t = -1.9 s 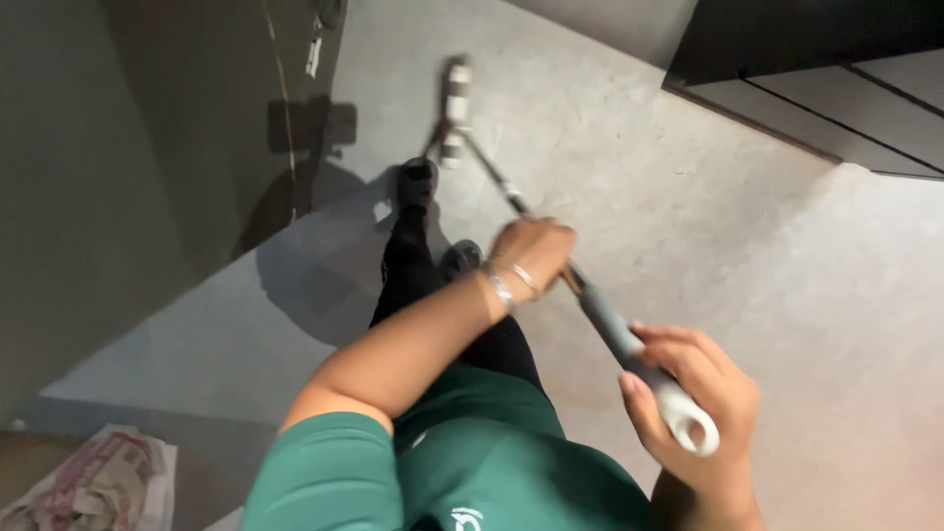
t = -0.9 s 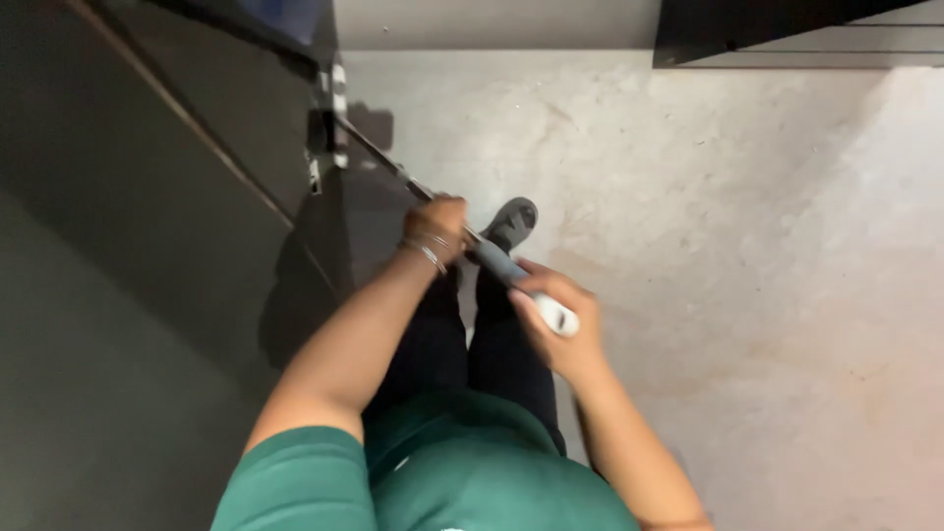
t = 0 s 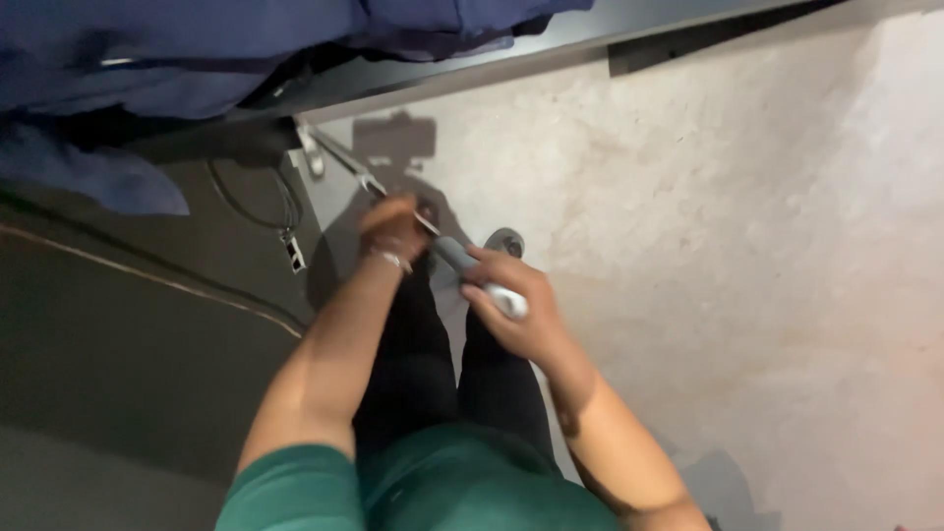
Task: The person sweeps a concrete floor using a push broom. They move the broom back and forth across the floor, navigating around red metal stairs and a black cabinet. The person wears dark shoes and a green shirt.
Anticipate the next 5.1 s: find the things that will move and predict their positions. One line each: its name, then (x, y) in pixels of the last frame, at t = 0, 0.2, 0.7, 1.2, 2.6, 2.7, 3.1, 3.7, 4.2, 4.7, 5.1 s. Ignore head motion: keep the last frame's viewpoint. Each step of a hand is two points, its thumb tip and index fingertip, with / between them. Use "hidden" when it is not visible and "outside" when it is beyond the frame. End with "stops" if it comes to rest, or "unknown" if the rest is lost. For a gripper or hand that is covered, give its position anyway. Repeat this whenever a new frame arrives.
push broom with metal pole and gray-white grip: (378, 192) (472, 189) (417, 174) (537, 164) (421, 75) (463, 75) (678, 189) (610, 140) (622, 107) (661, 229) (577, 144)
left hand: (441, 228)/(434, 212) (524, 226)/(520, 224) (463, 262)/(454, 240) (558, 224)/(550, 221) (392, 92)/(396, 100) (439, 104)/(440, 109) (664, 252)/(655, 246) (574, 196)/(569, 191) (575, 183)/(573, 172) (643, 293)/(641, 288) (557, 220)/(548, 213)
right hand: (463, 290)/(467, 276) (582, 306)/(584, 299) (499, 334)/(513, 321) (572, 305)/(579, 310) (488, 162)/(500, 148) (533, 174)/(543, 163) (772, 332)/(785, 328) (650, 290)/(657, 287) (660, 291)/(688, 284) (739, 388)/(733, 394) (656, 318)/(674, 299)

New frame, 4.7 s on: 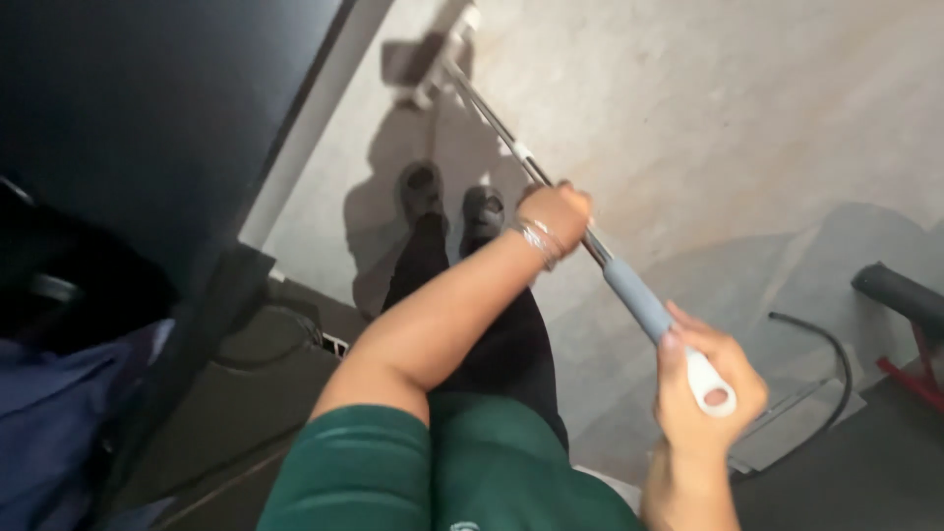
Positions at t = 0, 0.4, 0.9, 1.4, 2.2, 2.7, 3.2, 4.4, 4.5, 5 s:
push broom with metal pole and gray-white grip: (535, 173) (378, 200) (648, 200) (434, 258) (465, 326) (624, 253) (424, 390) (724, 303) (772, 312) (579, 365)
left hand: (582, 217)/(579, 210) (445, 234)/(434, 232) (690, 238)/(674, 232) (477, 270)/(462, 258) (520, 319)/(492, 316) (683, 254)/(669, 252) (478, 359)/(462, 361) (766, 293)/(749, 292) (795, 307)/(778, 303) (598, 341)/(587, 337)
right hand: (668, 329)/(672, 332) (537, 333)/(540, 307) (785, 370)/(796, 360) (567, 332)/(568, 307) (603, 391)/(599, 372) (730, 402)/(741, 401) (521, 467)/(520, 450) (870, 425)/(873, 421) (874, 454)/(889, 449) (706, 408)/(701, 394)

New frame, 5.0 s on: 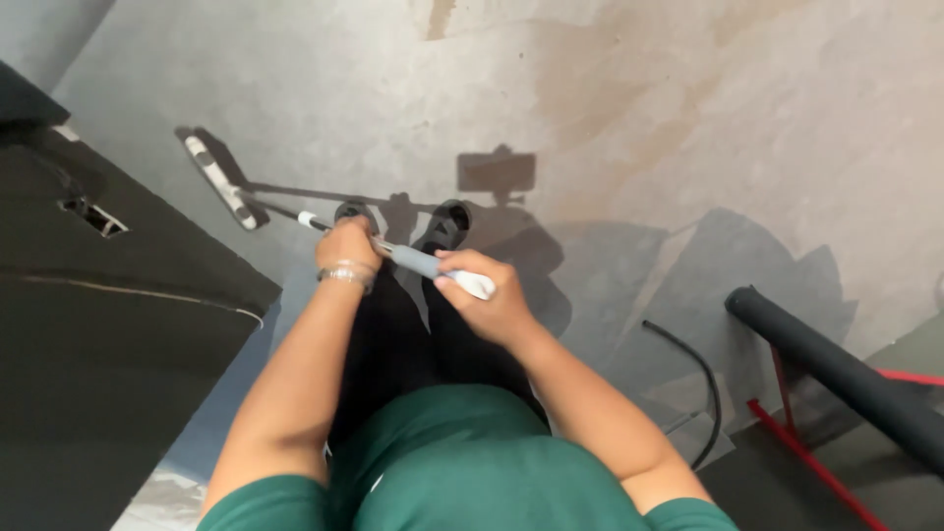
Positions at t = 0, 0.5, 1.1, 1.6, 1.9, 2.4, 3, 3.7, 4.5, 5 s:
push broom with metal pole and gray-white grip: (320, 226) (579, 147) (385, 99) outside (334, 23) outside outside outside outside outside
left hand: (391, 241)/(378, 234) (632, 200)/(609, 190) (455, 141)/(441, 156) (627, 96)/(596, 86) (410, 93)/(403, 88) outside outside outside outside outside
right hand: (434, 277)/(435, 261) (620, 322)/(642, 309) (519, 179)/(527, 165) (641, 146)/(692, 84) (447, 98)/(453, 63) outside outside outside outside outside

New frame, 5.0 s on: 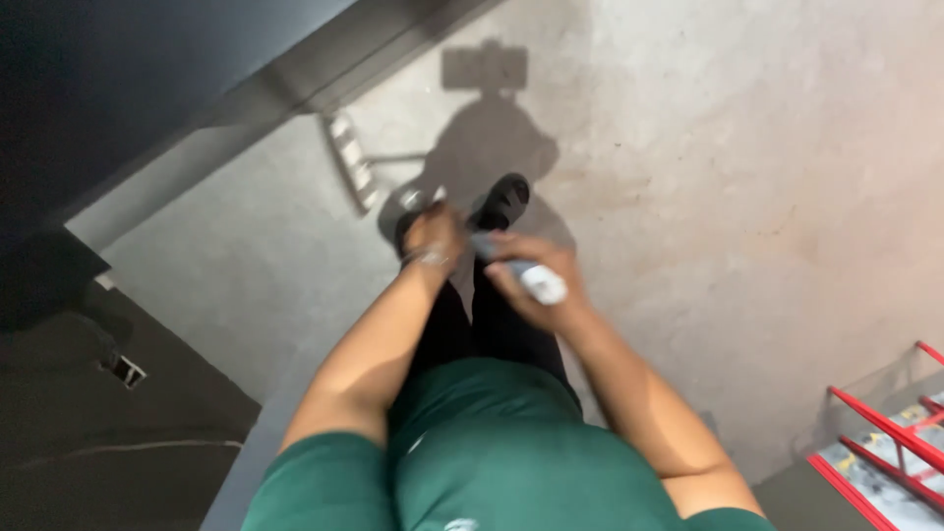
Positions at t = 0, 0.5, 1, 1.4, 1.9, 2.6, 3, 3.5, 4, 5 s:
push broom with metal pole and gray-white grip: (425, 208) (532, 167) (578, 104) (615, 135) (684, 150) (638, 131) (773, 96) (775, 38) (740, 2) outside
left hand: (459, 209)/(455, 210) (536, 226)/(546, 209) (597, 152)/(595, 144) (602, 200)/(603, 187) (664, 189)/(663, 194) (609, 183)/(602, 175) (718, 168)/(705, 163) (711, 117)/(711, 111) (703, 80)/(685, 79) (803, 18)/(788, 12)
right hand: (490, 269)/(494, 253) (616, 289)/(628, 278) (684, 181)/(689, 170) (731, 262)/(754, 246) (742, 236)/(755, 225) (733, 201)/(743, 187) (829, 219)/(854, 207) (831, 122)/(861, 103) (851, 83)/(875, 64) outside

